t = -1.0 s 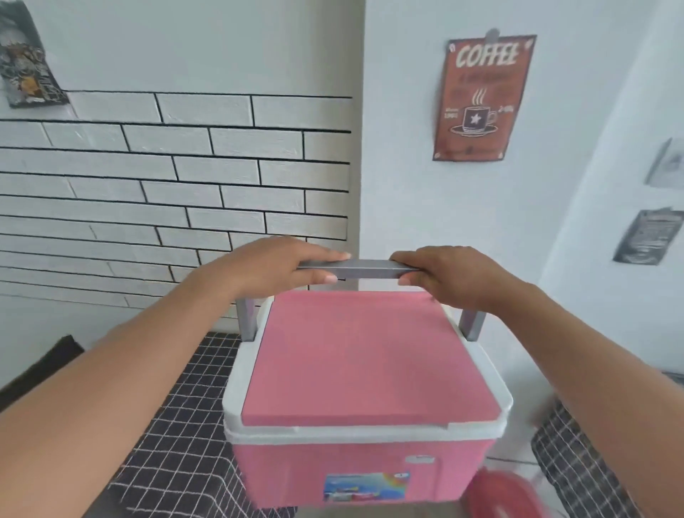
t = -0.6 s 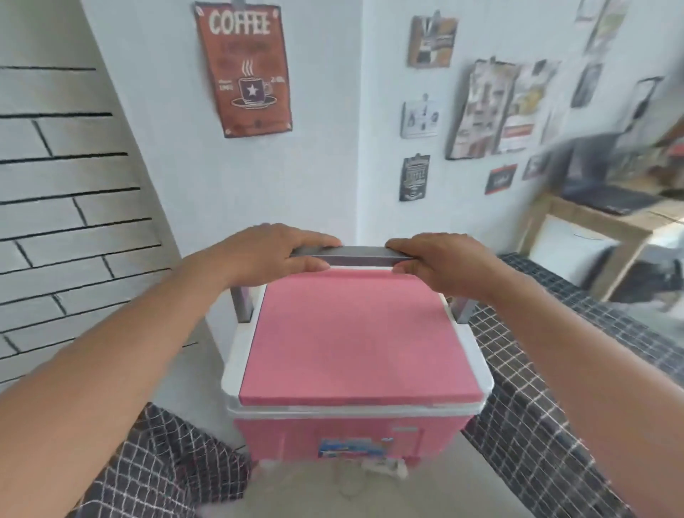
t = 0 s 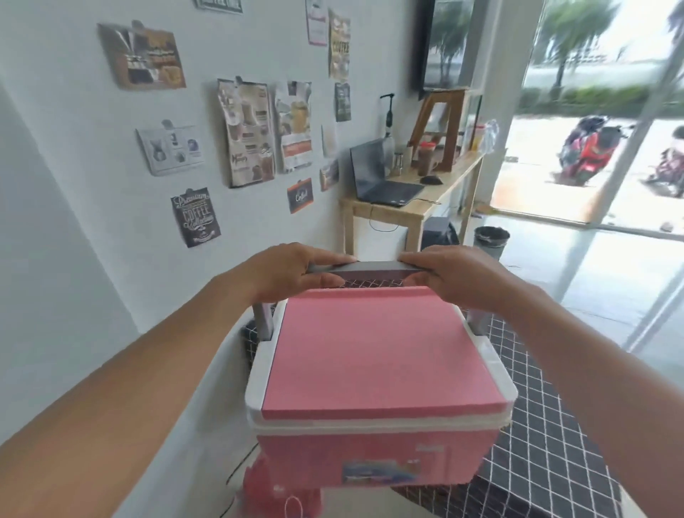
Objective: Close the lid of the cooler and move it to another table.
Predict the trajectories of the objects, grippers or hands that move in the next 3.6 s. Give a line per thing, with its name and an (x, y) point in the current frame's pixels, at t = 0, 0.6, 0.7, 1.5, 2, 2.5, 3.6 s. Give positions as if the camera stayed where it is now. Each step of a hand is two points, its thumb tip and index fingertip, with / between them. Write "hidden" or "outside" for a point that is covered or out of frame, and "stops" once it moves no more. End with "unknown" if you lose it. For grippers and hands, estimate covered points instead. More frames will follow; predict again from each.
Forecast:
pink cooler with grey handle: (379, 376) (435, 319) (436, 319) (453, 303) (464, 311) (464, 329) (463, 320)
left hand: (345, 279)/(359, 255) (421, 251)/(434, 239) (422, 251)/(436, 239) (447, 256)/(460, 248) (461, 253)/(464, 250) (456, 270)/(451, 277) (436, 284)/(404, 268)
right hand: (406, 274)/(401, 258) (470, 262)/(465, 248) (469, 262)/(467, 250) (490, 266)/(489, 253) (501, 263)/(502, 264) (502, 277)/(501, 289) (512, 304)/(560, 312)

